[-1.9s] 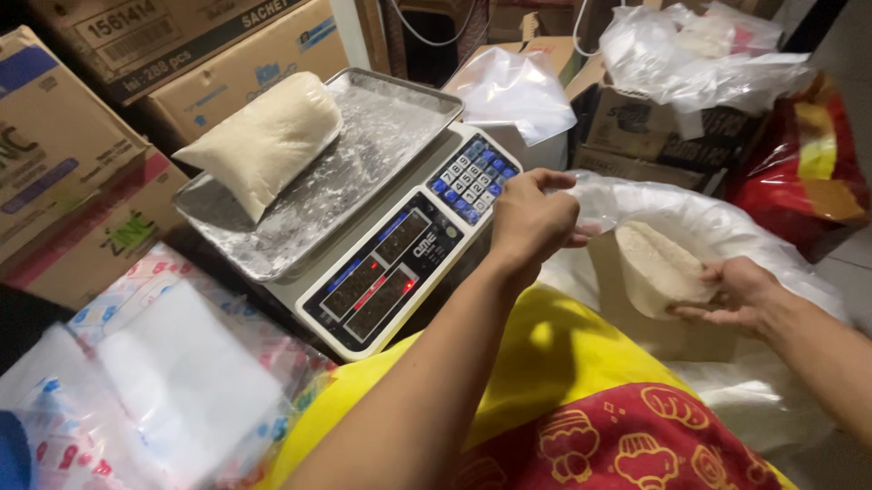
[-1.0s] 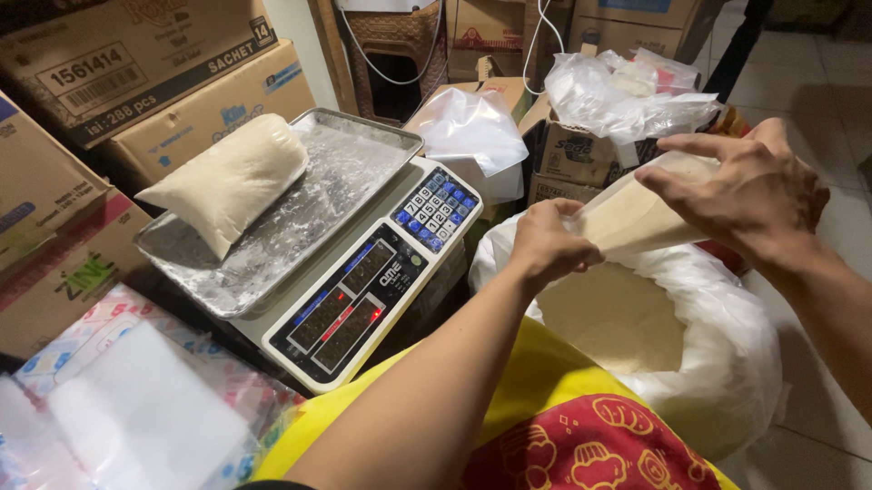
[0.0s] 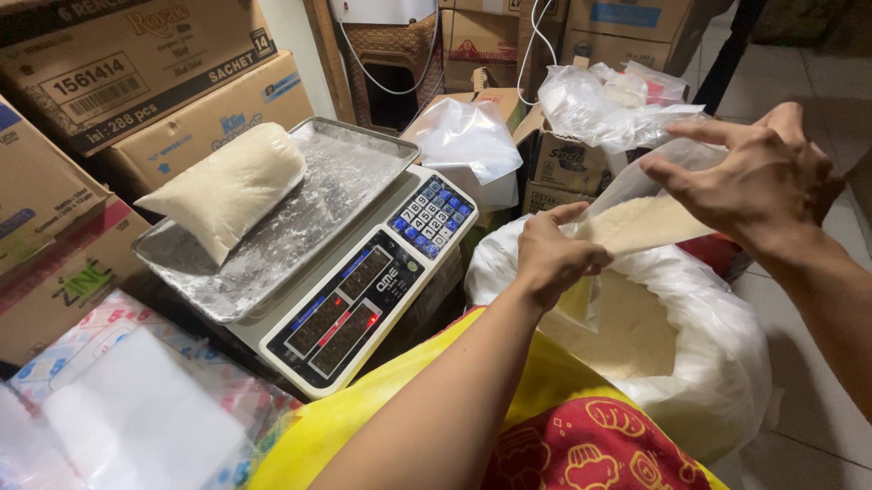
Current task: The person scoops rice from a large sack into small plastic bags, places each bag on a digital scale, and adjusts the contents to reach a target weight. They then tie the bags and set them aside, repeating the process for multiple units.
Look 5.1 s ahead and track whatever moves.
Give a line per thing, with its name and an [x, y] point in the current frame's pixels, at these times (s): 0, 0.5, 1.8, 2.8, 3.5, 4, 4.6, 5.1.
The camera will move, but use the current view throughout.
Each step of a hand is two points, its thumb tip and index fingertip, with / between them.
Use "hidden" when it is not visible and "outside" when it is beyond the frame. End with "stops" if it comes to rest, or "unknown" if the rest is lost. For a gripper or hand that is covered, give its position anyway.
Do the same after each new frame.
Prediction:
translucent plastic scoop container: [651, 201] [634, 267] hidden hidden hidden hidden hidden hidden
small clear plastic bag: [575, 293] [553, 307] [382, 175] [279, 204] [277, 187] [284, 201] [249, 269] [198, 372]
left hand: [606, 257]/[586, 209] [578, 273]/[558, 232] [355, 79]/[341, 52] [264, 150]/[251, 139] [290, 195]/[220, 155] [246, 121]/[228, 164] [177, 181]/[172, 183] [74, 343]/[68, 344]
right hand: [651, 172]/[690, 134] [660, 243]/[670, 253] [382, 66]/[381, 78] [286, 105]/[291, 116] [331, 199]/[328, 196] [264, 125]/[281, 131] [202, 166]/[189, 161] [188, 281]/[168, 273]

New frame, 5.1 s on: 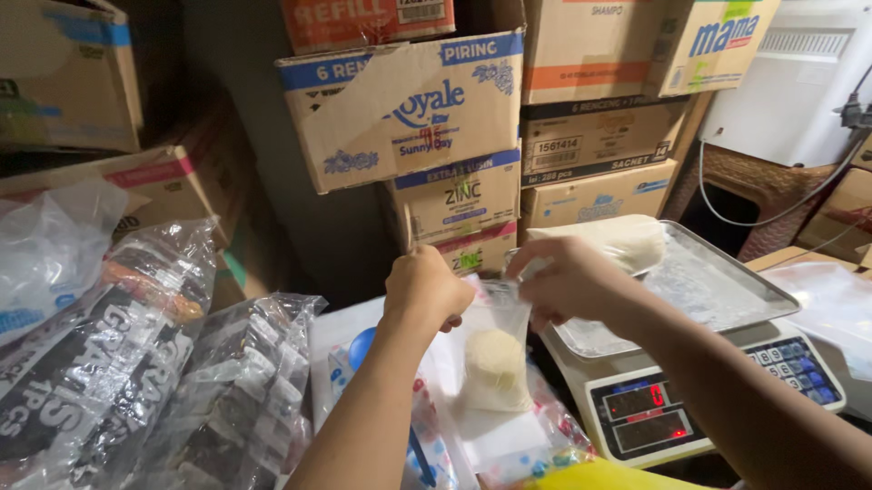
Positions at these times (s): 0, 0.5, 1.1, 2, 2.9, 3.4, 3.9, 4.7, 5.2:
small clear plastic bag: [495, 357] [497, 373] [501, 359] [508, 375] [505, 373] [509, 386] [513, 401] [496, 398] [552, 394]
left hand: [452, 290]/[446, 288] [500, 304]/[499, 303] [521, 339]/[516, 330] [516, 301]/[523, 300] [519, 340]/[516, 354] [500, 369]/[497, 357] [548, 342]/[552, 352] [514, 376]/[522, 374] [536, 310]/[547, 309]
right hand: [529, 294]/[515, 280] [496, 333]/[496, 323] [508, 314]/[487, 331] [518, 375]/[502, 319] [511, 311]/[499, 343] [482, 354]/[463, 361] [539, 240]/[530, 251] [566, 368]/[584, 370] [560, 320]/[505, 336]

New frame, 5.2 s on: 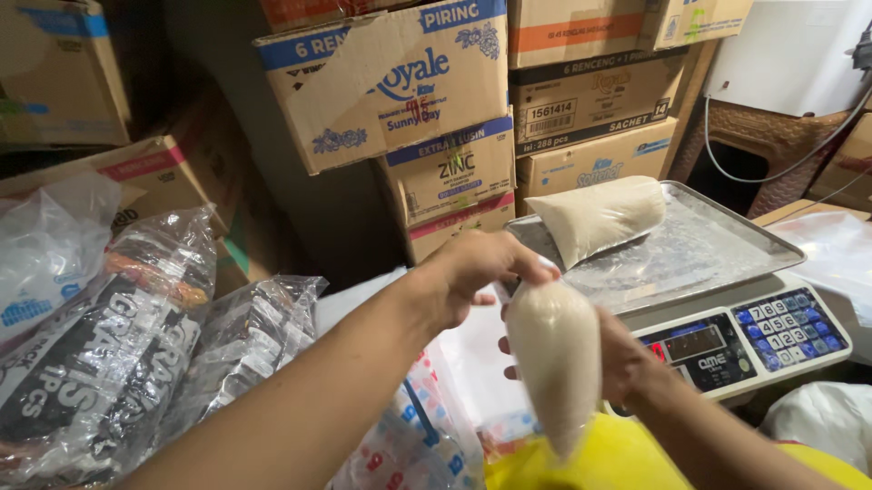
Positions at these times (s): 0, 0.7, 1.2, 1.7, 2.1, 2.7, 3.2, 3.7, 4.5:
small clear plastic bag: [555, 357] [487, 283] [485, 336] [504, 348] [507, 360] [501, 366] [503, 360] [497, 371] [500, 358]
left hand: [535, 277]/[547, 275] [468, 261]/[466, 265] [478, 295]/[482, 286] [491, 307]/[488, 297] [490, 312]/[494, 302] [489, 304]/[445, 285] [500, 320]/[463, 273] [499, 308]/[478, 269] [500, 323]/[506, 308]
right hand: [560, 285]/[506, 304] [470, 291]/[463, 306] [501, 279]/[494, 290] [505, 302]/[497, 304] [492, 311]/[502, 303] [501, 316]/[493, 312] [511, 322]/[510, 310] [512, 325]/[516, 316] [494, 282]/[504, 293]

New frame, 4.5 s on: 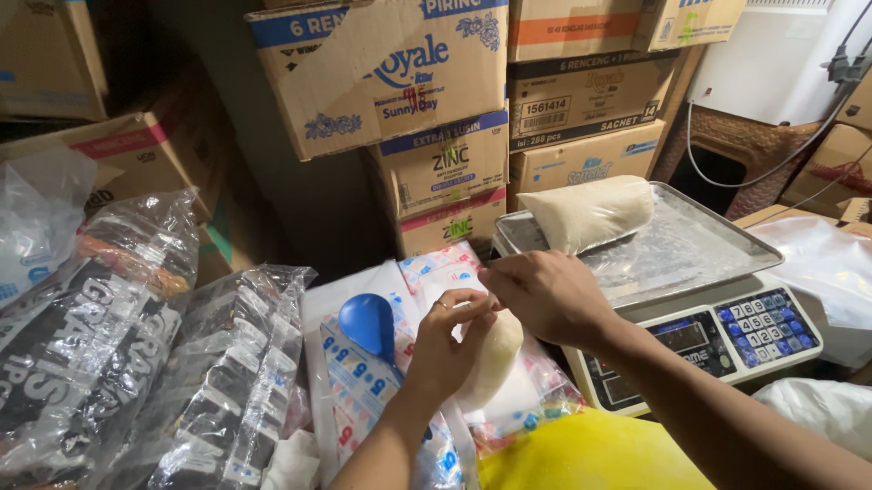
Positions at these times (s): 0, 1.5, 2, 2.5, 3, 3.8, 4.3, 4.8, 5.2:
small clear plastic bag: [490, 354] [734, 360] outside outside hidden hidden hidden hidden hidden
left hand: [491, 319]/[496, 304] [707, 264]/[716, 273] outside outside outside outside [591, 384]/[593, 372] [481, 388]/[467, 374] [501, 346]/[485, 354]
right hand: [487, 277]/[496, 288] [747, 372]/[726, 329] outside outside unknown

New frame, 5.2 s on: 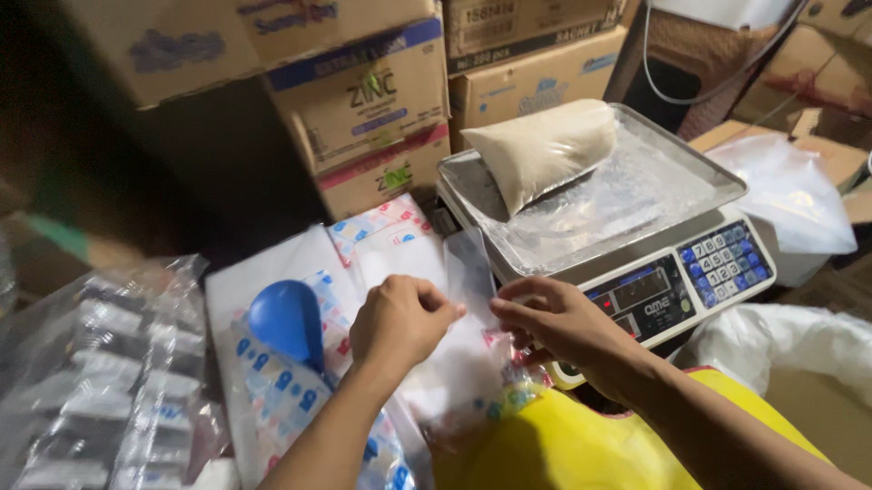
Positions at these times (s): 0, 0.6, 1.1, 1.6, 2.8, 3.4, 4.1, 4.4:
small clear plastic bag: [469, 279] [549, 230] [673, 256] [784, 374] [785, 365] [796, 368] [780, 360] [785, 361]
left hand: [459, 313]/[442, 322] [555, 249]/[514, 235] [680, 264]/[664, 273] [714, 346]/[727, 349] [773, 357]/[791, 338] [766, 361]/[784, 340] [746, 357]/[767, 339] [751, 357]/[768, 337]
right hand: [497, 303]/[498, 310] [577, 251]/[572, 262] [669, 300]/[676, 309] [859, 405]/[840, 399] [762, 453]/[769, 475] [731, 428]/[802, 441] outside/[792, 462] [755, 485]/outside

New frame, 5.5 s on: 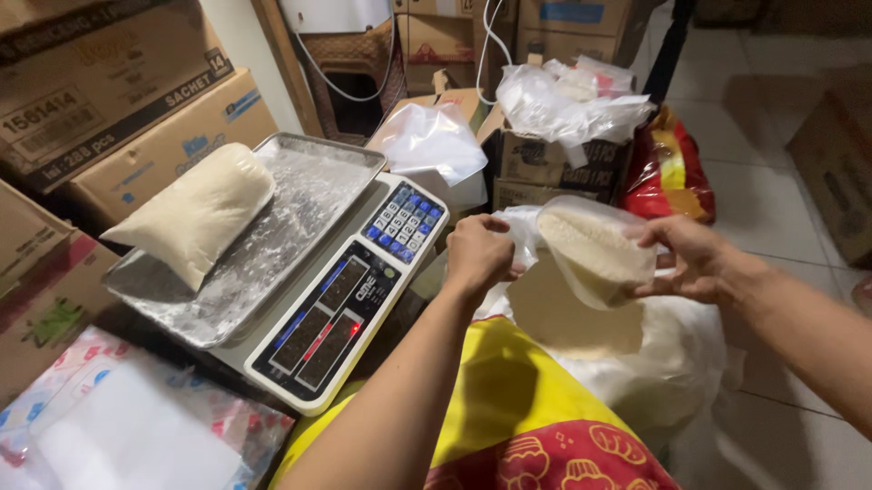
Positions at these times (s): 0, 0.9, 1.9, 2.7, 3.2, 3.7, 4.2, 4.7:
translucent plastic scoop container: [597, 252] [639, 193] [641, 187] [649, 200] [588, 195] [481, 194] [464, 197] [463, 192]
small clear plastic bag: [518, 245] [546, 262] [572, 274] [569, 277] [503, 245] [304, 207] [252, 235] [250, 232]
left hand: [498, 244]/[509, 227] [593, 243]/[562, 208] [600, 239]/[572, 208] [596, 246]/[564, 206] [515, 203]/[490, 169] [283, 127]/[284, 126] [207, 174]/[210, 174] [229, 190]/[187, 159]
right hand: [637, 243]/[627, 241] [648, 170]/[655, 142] [639, 166]/[655, 128] [679, 159]/[679, 156] [627, 160]/[631, 176] [514, 161]/[536, 168] [492, 166]/[510, 183] [489, 163]/[503, 178]

